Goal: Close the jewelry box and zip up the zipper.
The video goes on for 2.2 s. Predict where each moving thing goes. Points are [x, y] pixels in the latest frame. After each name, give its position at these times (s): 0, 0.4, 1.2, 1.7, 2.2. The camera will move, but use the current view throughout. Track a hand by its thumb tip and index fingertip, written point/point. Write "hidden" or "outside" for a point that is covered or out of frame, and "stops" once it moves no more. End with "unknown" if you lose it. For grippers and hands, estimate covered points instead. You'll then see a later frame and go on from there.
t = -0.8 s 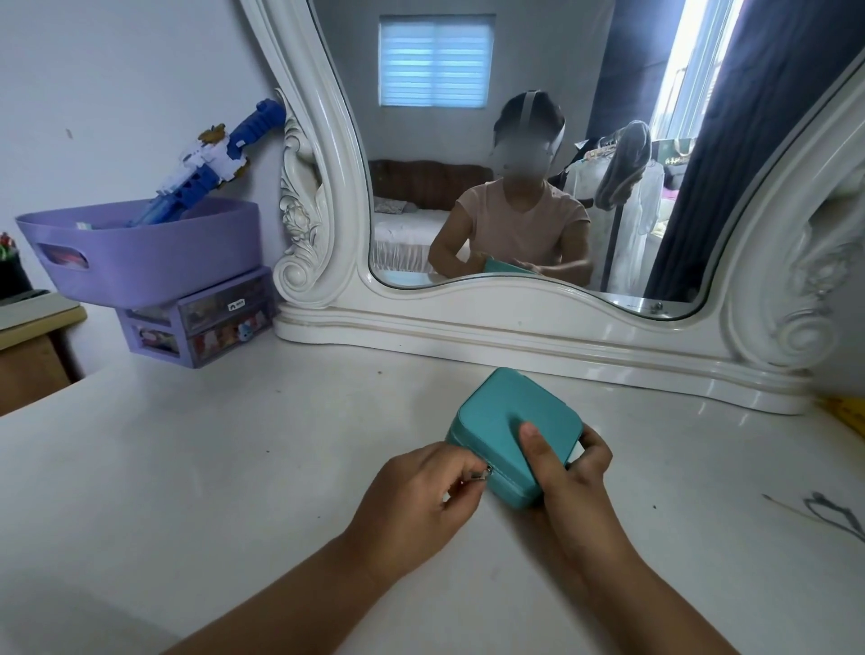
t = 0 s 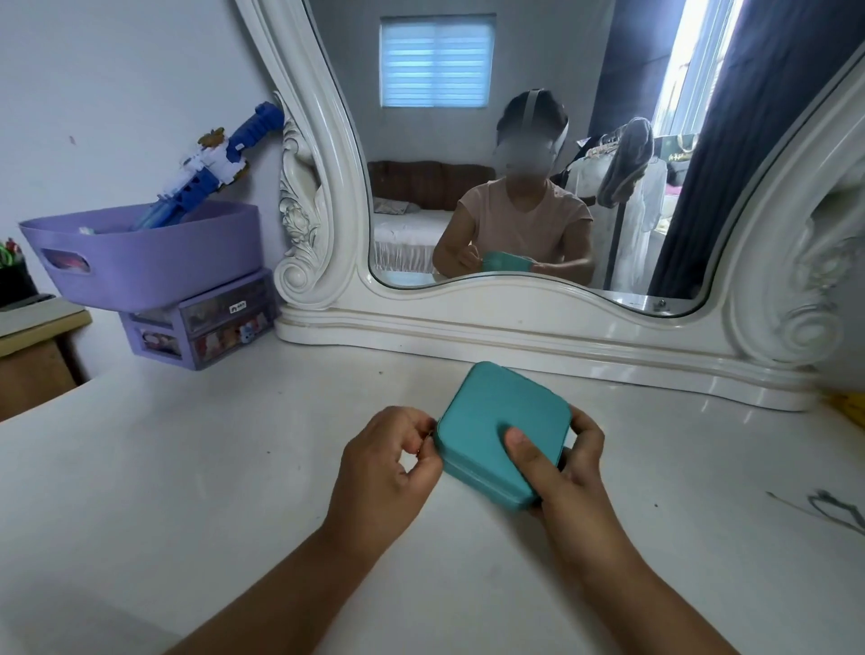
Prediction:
teal square jewelry box: [503, 432] [506, 453] [503, 447] [542, 419] [542, 430]
left hand: [433, 440]/[422, 451] [423, 423]/[421, 427] [491, 508]/[465, 391] [532, 464]/[515, 378] [528, 476]/[510, 389]
right hand: [511, 440]/[545, 398] [524, 463]/[527, 393] [506, 501]/[517, 406] [541, 459]/[555, 407] [543, 469]/[587, 406]

